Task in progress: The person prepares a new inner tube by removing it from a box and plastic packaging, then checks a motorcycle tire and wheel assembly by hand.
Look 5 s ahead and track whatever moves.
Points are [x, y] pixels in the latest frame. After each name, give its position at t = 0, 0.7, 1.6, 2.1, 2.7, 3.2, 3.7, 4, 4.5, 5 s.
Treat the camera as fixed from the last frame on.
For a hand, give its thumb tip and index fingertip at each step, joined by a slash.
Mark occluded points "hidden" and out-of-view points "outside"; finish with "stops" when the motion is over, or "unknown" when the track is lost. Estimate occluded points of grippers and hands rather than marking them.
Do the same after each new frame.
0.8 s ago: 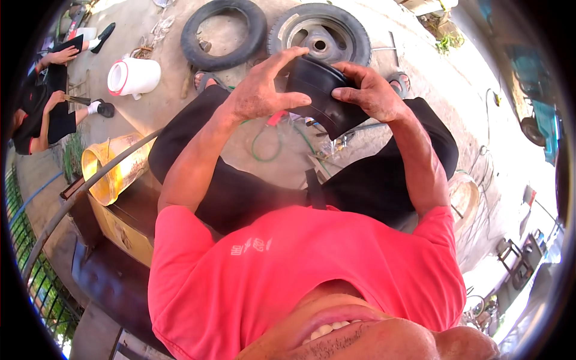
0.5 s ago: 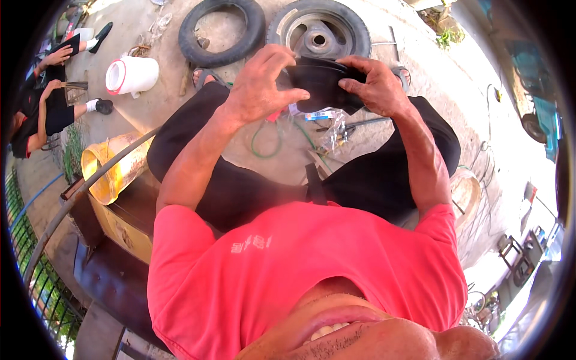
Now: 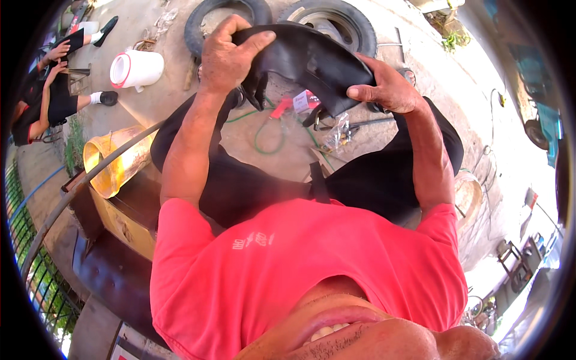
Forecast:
black rubber inner tube: [304, 58] [300, 44] [284, 80] [309, 77] [332, 105] [326, 81] [367, 77] [357, 54] [332, 47] [298, 57]
left hand: [274, 39]/[253, 41] [209, 20]/[198, 27] [145, 26]/[146, 34] [171, 19]/[171, 27] [185, 11]/[190, 15] [188, 18]/[198, 14] [216, 18]/[218, 20] [289, 37]/[288, 29] [316, 71]/[305, 48] [277, 40]/[301, 52]
right hand: [347, 91]/[338, 63] [364, 76]/[349, 40] [364, 58]/[365, 59] [414, 42]/[396, 32] [394, 72]/[374, 62] [404, 56]/[374, 46] [434, 76]/[383, 45] [355, 68]/[344, 42] [313, 98]/[314, 58] [337, 53]/[342, 24]

